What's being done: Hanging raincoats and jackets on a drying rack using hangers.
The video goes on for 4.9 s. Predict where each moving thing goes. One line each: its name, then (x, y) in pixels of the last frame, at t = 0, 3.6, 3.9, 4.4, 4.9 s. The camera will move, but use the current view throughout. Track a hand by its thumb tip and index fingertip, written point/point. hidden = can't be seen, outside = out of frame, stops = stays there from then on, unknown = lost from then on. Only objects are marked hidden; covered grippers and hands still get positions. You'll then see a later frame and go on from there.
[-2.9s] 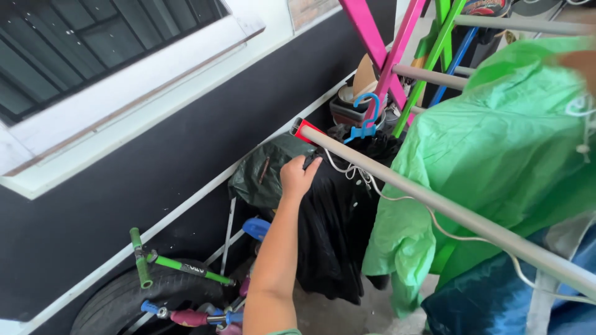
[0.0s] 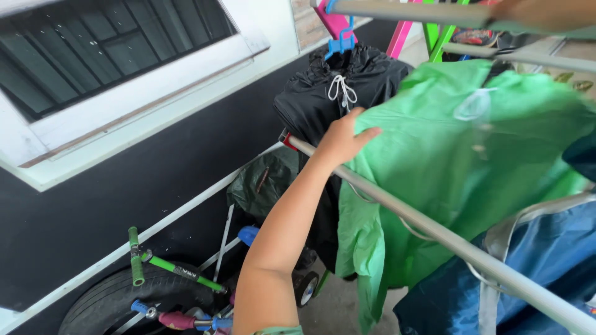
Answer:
green raincoat on hanger: (447, 172) (374, 160) (434, 179) stops
shiny blue raincoat on hanger: (521, 274) hidden (586, 269) outside outside
left hand: (380, 131)/(364, 111) (298, 240)/(285, 221) (371, 166)/(359, 170) (538, 86)/(528, 78) (502, 129)/(465, 144)

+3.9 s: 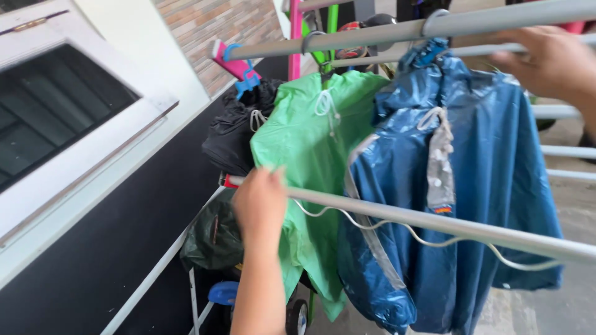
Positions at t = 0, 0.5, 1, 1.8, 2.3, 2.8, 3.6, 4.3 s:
shiny blue raincoat on hanger: (442, 191) (480, 184) (463, 183) (424, 206) (427, 221) (410, 204) (381, 196) (351, 242)
left hand: (284, 171)/(277, 179) (374, 74)/(366, 70) (367, 111)/(351, 130) (378, 164)/(343, 135) (369, 206)/(361, 191) (342, 253)/(317, 242) (252, 314)/(242, 317) (234, 325)/(242, 325)
right hand: (495, 60)/(501, 40) (465, 47)/(467, 49) (453, 80)/(454, 63) (562, 181)/(563, 155) (516, 265)/(495, 228) (476, 281)/(470, 226) (454, 248)/(447, 213) outside

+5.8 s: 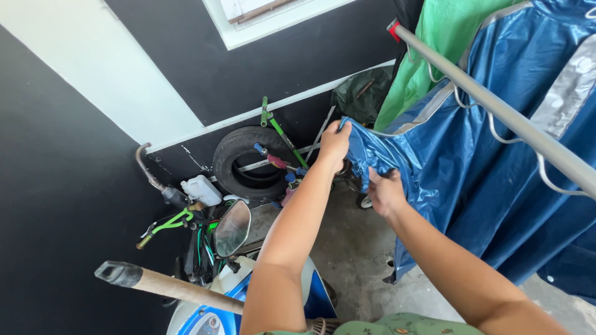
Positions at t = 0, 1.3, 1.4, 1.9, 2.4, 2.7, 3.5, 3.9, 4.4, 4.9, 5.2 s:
shiny blue raincoat on hanger: (517, 154) (521, 151) (527, 149) (489, 155) (443, 147) (480, 150) (542, 143) (528, 146) (519, 150) (526, 157) (531, 153)
left hand: (351, 125)/(352, 127) (343, 143)/(332, 144) (345, 152)/(342, 161) (298, 214)/(307, 204) (269, 212)/(281, 206) (272, 210)/(284, 198) (470, 222)/(466, 221) (536, 248)/(523, 239) (509, 260)/(499, 246) (470, 232)/(462, 218) outside
right hand: (372, 167)/(381, 164) (371, 181)/(378, 167) (356, 191)/(362, 183) (362, 181)/(360, 167) (345, 155)/(354, 150) (342, 145)/(347, 137) outside (561, 241)/(563, 233) (554, 248)/(532, 244) (520, 272)/(518, 268) (587, 332)/(594, 331)

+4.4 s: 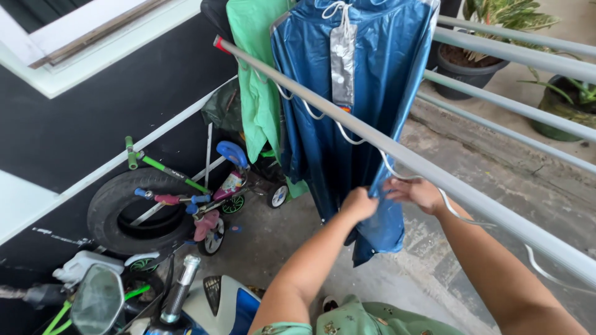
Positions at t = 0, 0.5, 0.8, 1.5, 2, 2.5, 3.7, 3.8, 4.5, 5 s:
shiny blue raincoat on hanger: (352, 116) (359, 120) (357, 116) (359, 85) (365, 87) (370, 87) (367, 96) (361, 94) (357, 98) (354, 95)
left hand: (379, 201)/(371, 193) (347, 193)/(339, 184) (437, 216)/(447, 197) outside outside (566, 241)/outside (490, 167)/(497, 134) (459, 163)/(462, 131) (322, 126)/(305, 114) (327, 118)/(312, 103)
right hand: (398, 180)/(388, 182) (390, 206)/(389, 204) (438, 227)/(442, 225) outside outside outside outside outside (413, 174)/(420, 149) (385, 169)/(406, 135)

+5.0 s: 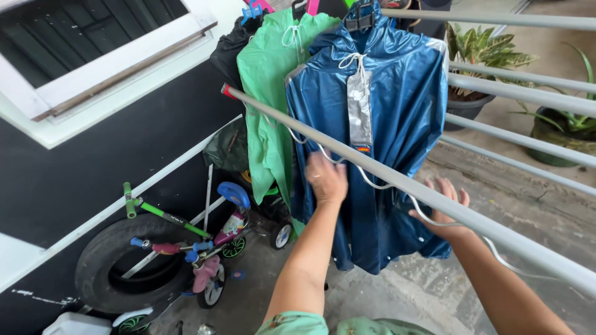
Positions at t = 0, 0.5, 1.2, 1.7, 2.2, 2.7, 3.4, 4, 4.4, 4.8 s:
shiny blue raincoat on hanger: (371, 144) (353, 137) (374, 150) (372, 151) (371, 146) (376, 136) (380, 137) (402, 242) stops
left hand: (347, 168)/(331, 155) (377, 194)/(369, 191) (370, 204)/(370, 212) (367, 205)/(369, 210) (340, 214)/(336, 214) (381, 173)/(376, 153) (356, 192)/(350, 201) (363, 146)/(354, 132) (475, 212)/(479, 202) (504, 261)/(543, 239)
right hand: (410, 215)/(427, 180) (478, 276)/(481, 262) (386, 219)/(385, 212) (385, 219)/(385, 214) (378, 203)/(379, 194) (360, 210)/(362, 203) (399, 184)/(423, 183) (496, 236)/(509, 217) unknown

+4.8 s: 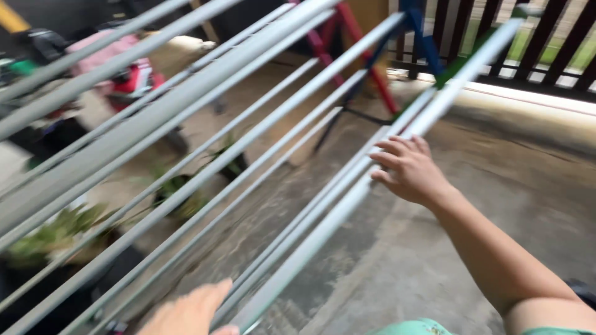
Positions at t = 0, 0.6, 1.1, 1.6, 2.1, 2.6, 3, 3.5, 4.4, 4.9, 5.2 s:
left hand: (236, 327)/(231, 280) (493, 89)/(527, 26) outside outside outside outside outside outside/(320, 8) outside (196, 26)/(192, 34) (183, 21)/(189, 24)
right hand: (371, 176)/(370, 158) (452, 94)/(446, 75) outside outside outside outside outside outside (242, 7)/(237, 23) outside/(191, 13) (189, 2)/(181, 8)

